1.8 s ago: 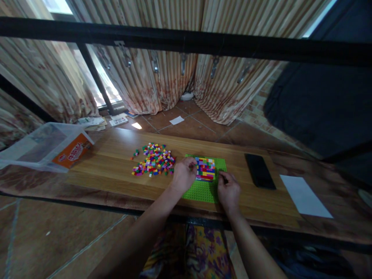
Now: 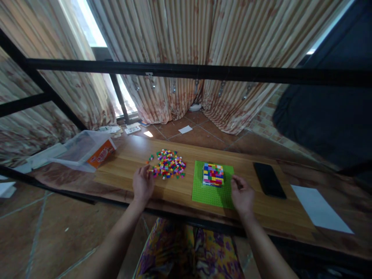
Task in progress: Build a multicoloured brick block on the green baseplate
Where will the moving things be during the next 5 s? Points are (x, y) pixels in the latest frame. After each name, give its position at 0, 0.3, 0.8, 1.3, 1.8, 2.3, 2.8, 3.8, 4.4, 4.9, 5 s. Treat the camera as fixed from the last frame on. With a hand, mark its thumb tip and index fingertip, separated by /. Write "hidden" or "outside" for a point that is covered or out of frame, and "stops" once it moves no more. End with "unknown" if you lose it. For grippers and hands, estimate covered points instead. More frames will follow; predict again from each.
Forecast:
small green brick: (184, 174) (184, 174) (182, 174) (190, 179) (209, 175) (206, 170) hidden hidden hidden hidden hidden
left hand: (150, 172)/(152, 166) (142, 167)/(143, 163) stops
right hand: (233, 180)/(230, 177) (196, 180)/(193, 176) (185, 176)/(179, 173) (193, 182)/(188, 180) (212, 177)/(208, 176) (209, 173)/(204, 172) (209, 170)/(207, 167) (210, 166)/(211, 162) (181, 179)/(177, 175) (187, 176)/(182, 173) (186, 176)/(182, 174)

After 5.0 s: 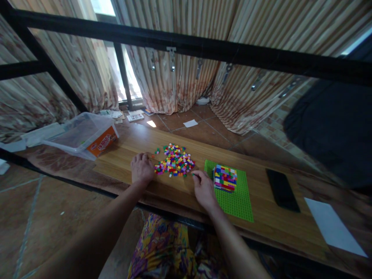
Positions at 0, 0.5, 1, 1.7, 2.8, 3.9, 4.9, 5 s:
small pale brick: (193, 172) (193, 173) (194, 172) (231, 173) (230, 172) (218, 172) hidden hidden
right hand: (195, 176)/(190, 174) (193, 175)/(190, 174) (195, 172)/(193, 174) (231, 173)/(228, 171) (230, 172)/(227, 170) (219, 172)/(217, 174) (230, 164)/(227, 162) (230, 165)/(226, 163)

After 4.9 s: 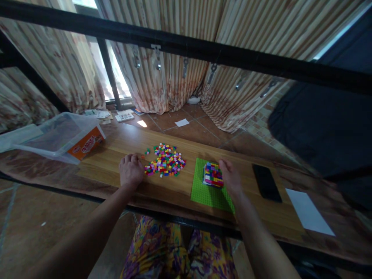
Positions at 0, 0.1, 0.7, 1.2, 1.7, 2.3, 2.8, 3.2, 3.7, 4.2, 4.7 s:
small red brick: hidden hidden (184, 164) (181, 167) (206, 173) (206, 170) (206, 172) hidden hidden hidden hidden
right hand: (219, 163)/(217, 160) (219, 163)/(216, 162) (194, 168)/(190, 167) (181, 172)/(177, 173) (207, 174)/(204, 177) (207, 171)/(204, 173) (207, 173)/(202, 173) (207, 174)/(202, 173) (211, 176)/(206, 170) (176, 185)/(171, 184) (160, 178)/(159, 181)

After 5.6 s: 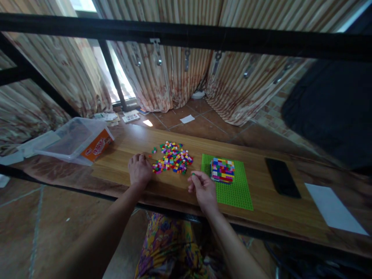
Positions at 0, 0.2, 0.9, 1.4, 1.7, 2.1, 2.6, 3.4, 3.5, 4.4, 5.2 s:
right hand: (193, 175)/(192, 174) (190, 173)/(190, 171) (216, 174)/(215, 172) (218, 169)/(213, 169) (218, 169)/(214, 169) (220, 169)/(216, 168) (222, 170)/(218, 171) (219, 166)/(216, 168) (219, 166)/(216, 168) (220, 170)/(217, 164) (192, 174)/(187, 175)

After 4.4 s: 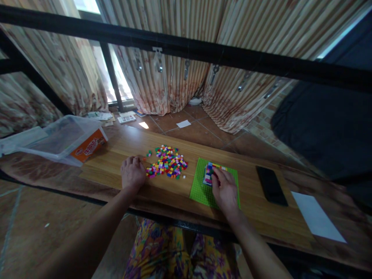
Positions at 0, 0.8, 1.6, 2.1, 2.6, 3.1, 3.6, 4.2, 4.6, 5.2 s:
small white brick: (184, 177) (184, 178) (212, 172) hidden hidden hidden hidden hidden hidden hidden
small magenta brick: hidden hidden hidden hidden hidden hidden (177, 177) (212, 180) (216, 173) (215, 169)
right hand: (215, 176)/(211, 170) (187, 179)/(182, 180) (215, 173)/(211, 173) (218, 178)/(211, 173) (217, 179)/(209, 174) (213, 182)/(208, 177) (177, 178)/(176, 173) (214, 182)/(212, 181) (220, 175)/(214, 172) (219, 176)/(213, 168)

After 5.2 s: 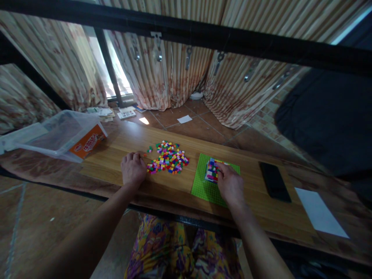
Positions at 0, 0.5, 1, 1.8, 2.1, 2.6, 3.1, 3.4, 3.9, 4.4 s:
small dark green brick: hidden hidden hidden hidden hidden (179, 172) (222, 172) (218, 170) (221, 170) hidden
right hand: (220, 172)/(214, 163) (221, 171)/(216, 161) (219, 165)/(220, 160) (225, 170)/(224, 163) (188, 176)/(185, 173) (181, 174)/(177, 173) (224, 173)/(221, 172) (220, 171)/(217, 170) (224, 174)/(220, 170) (224, 177)/(215, 170)

